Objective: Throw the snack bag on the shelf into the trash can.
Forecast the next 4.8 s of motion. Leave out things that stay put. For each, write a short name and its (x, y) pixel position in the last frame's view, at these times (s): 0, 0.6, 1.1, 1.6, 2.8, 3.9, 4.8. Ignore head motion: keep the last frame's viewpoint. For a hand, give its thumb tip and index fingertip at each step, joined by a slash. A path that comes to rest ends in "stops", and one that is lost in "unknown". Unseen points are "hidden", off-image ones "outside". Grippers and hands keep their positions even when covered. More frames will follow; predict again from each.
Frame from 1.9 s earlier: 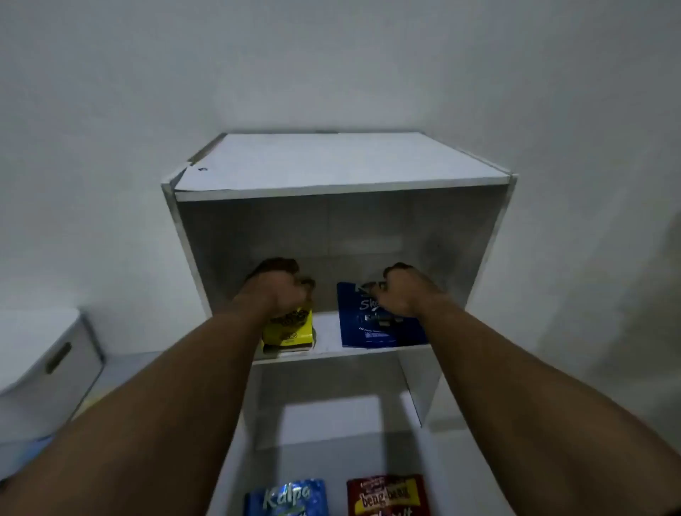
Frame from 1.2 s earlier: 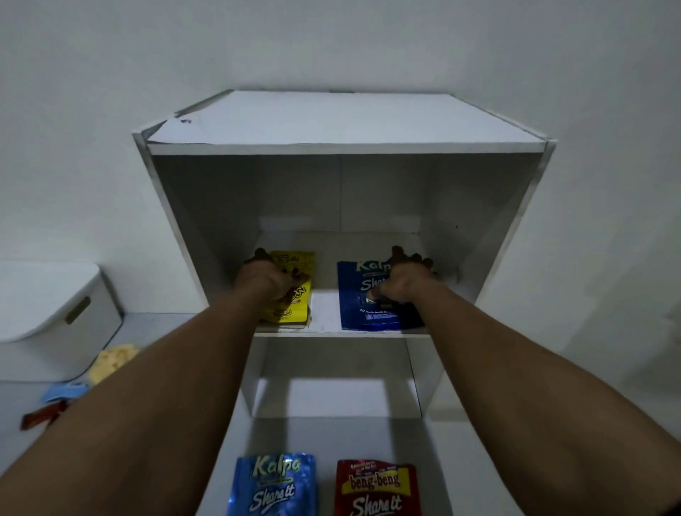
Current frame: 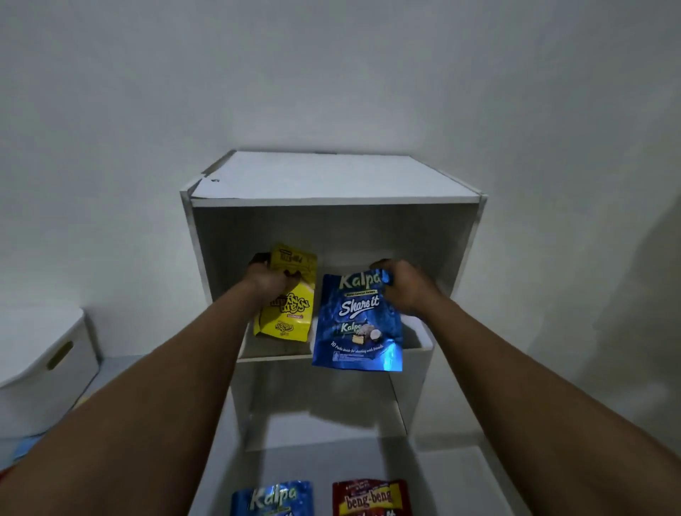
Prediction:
yellow snack pouch: (287, 295) (411, 381) outside outside outside stops
blue Kalpa snack pouch: (359, 320) (524, 471) outside outside outside stops
blue Kalpa snack pouch: (272, 504) (272, 504) (272, 504) (272, 504) (272, 504) (272, 504) outside
red Beng-Beng snack pouch: (371, 503) (371, 503) (371, 503) (371, 503) (371, 503) (371, 503) outside
left hand: (301, 282)/(290, 270) (403, 387)/(412, 347) outside outside outside outside/(260, 482) (255, 502)/(250, 501)
right hand: (380, 288)/(370, 273) (600, 486)/(578, 417) outside outside outside outside/(374, 482) (391, 493)/(387, 487)

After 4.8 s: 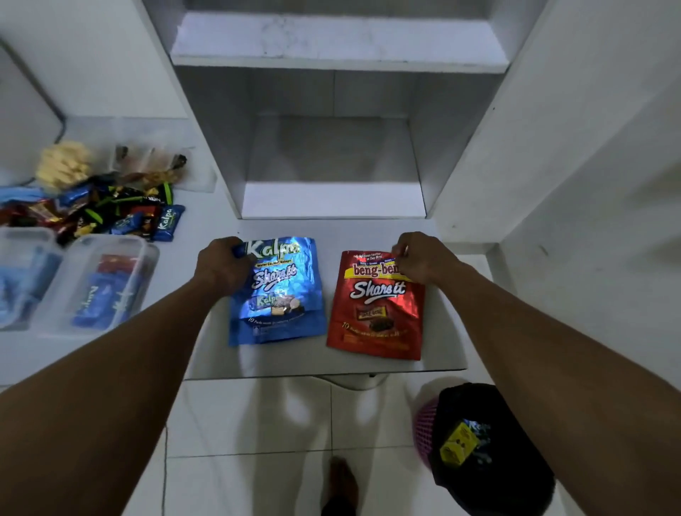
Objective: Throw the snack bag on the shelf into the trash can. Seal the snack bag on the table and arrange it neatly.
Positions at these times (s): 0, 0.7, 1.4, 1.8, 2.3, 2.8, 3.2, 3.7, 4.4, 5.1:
blue Kalpa snack pouch: (277, 290) (366, 218) (618, 451) (514, 425) (467, 440) (467, 440) (467, 440) hidden hidden hidden
red Beng-Beng snack pouch: (378, 304) (516, 286) (653, 505) (548, 474) (466, 441) (466, 441) (466, 441) hidden hidden hidden
left hand: (252, 257)/(248, 257) (345, 169)/(377, 134) (666, 432)/outside (540, 421)/(553, 411) (517, 435)/(516, 411) (607, 394)/(600, 339) (192, 319)/(200, 219) outside outside (78, 157)/(84, 138)
right hand: (400, 263)/(397, 258) (626, 273)/(592, 224) outside outside/(618, 488) (573, 493)/(567, 476) outside (473, 382)/(536, 325) outside (62, 116)/(98, 113) (99, 141)/(111, 147)

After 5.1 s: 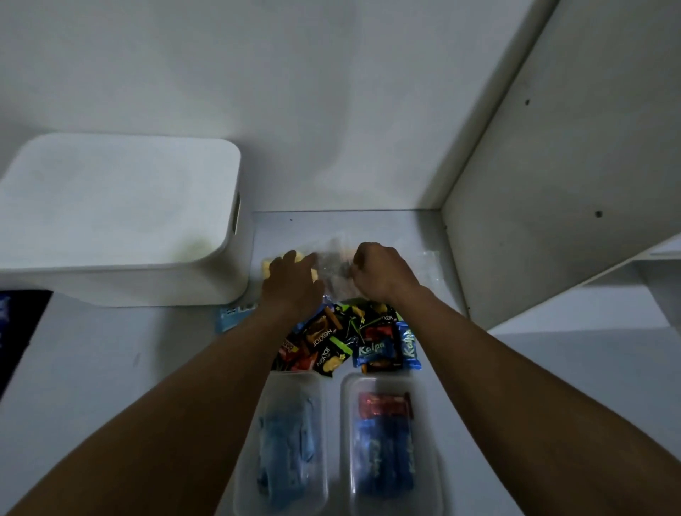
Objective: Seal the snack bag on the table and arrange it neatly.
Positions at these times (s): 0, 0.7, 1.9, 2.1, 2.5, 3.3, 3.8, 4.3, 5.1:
clear zip bag of yellow snack sticks: (305, 267) (335, 222) (359, 23) outside outside outside outside outside outside
left hand: (320, 280)/(313, 254) (314, 176)/(299, 132) outside unknown
right hand: (355, 267)/(359, 270) (366, 179)/(343, 167) outside outside unknown

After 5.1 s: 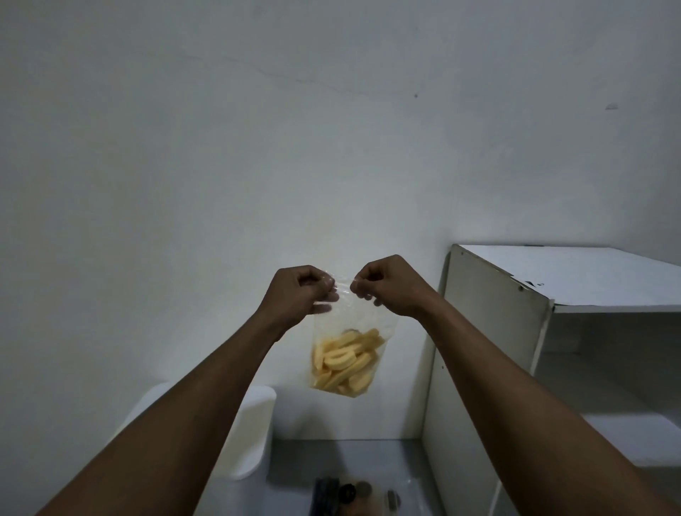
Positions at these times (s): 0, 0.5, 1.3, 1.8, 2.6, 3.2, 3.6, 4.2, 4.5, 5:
clear zip bag of yellow snack sticks: (348, 344) (342, 336) (332, 332) (342, 333) (334, 342) (343, 338) (339, 339) (339, 334) (343, 336) (334, 335)
left hand: (330, 283)/(331, 287) (332, 284)/(333, 288) (326, 273)/(328, 277) (326, 271)/(331, 278) (341, 287)/(340, 292) (331, 276)/(333, 282) (332, 277)/(330, 287) (331, 271)/(329, 279) (343, 268)/(335, 289) (343, 290)/(344, 292)
right hand: (356, 285)/(356, 292) (353, 286)/(354, 293) (373, 288)/(372, 291) (375, 284)/(375, 290) (358, 291)/(359, 296) (361, 286)/(361, 292) (356, 287)/(357, 293) (361, 291)/(361, 298) (359, 291)/(355, 295) (361, 294)/(361, 308)

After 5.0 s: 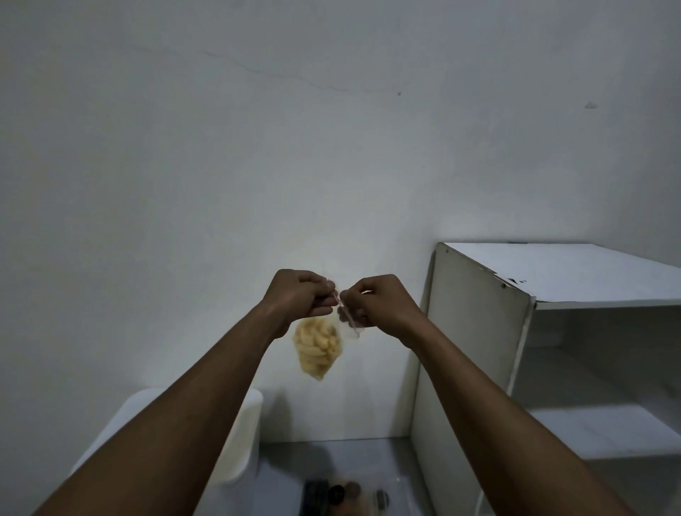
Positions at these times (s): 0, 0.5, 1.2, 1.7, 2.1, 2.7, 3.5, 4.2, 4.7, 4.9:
clear zip bag of yellow snack sticks: (319, 336) (316, 340) (313, 360) (325, 396) (317, 419) (315, 414) (304, 430) stops
clear zip bag of dark cookies: (330, 495) (330, 495) (330, 495) (330, 495) (330, 495) (330, 495) (338, 498) (326, 452) (311, 386) (311, 365)
left hand: (328, 290)/(329, 292) (312, 290)/(315, 294) (304, 323)/(307, 321) (306, 387)/(310, 386) (295, 415)/(294, 416) (294, 423)/(277, 415) (331, 490)/(322, 470) (319, 428)/(321, 426) (304, 339)/(308, 339) (306, 311)/(309, 314)
right hand: (345, 294)/(346, 308) (321, 304)/(332, 310) (350, 355)/(350, 344) (341, 403)/(342, 398) (321, 425)/(326, 422) (324, 417)/(334, 413) (355, 490)/(372, 457) (337, 431)/(334, 418) (333, 343)/(339, 332) (333, 313)/(336, 311)

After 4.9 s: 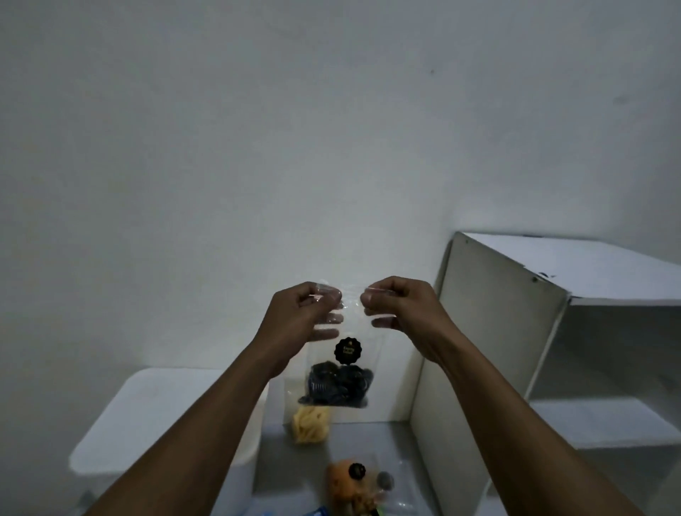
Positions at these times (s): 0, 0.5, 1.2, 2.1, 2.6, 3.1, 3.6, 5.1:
clear zip bag of dark cookies: (344, 351) (352, 316) (367, 302) (371, 314) (364, 296) (358, 290) (367, 296) (305, 428)
left hand: (335, 296)/(338, 299) (339, 251)/(341, 256) (352, 233)/(356, 244) (362, 247)/(365, 253) (361, 231)/(360, 237) (350, 219)/(358, 231) (344, 249)/(350, 253) (288, 430)/(289, 422)
right hand: (363, 299)/(365, 296) (375, 256)/(372, 257) (391, 240)/(391, 247) (376, 250)/(374, 256) (387, 237)/(384, 243) (391, 234)/(385, 242) (397, 248)/(388, 254) (324, 422)/(325, 421)

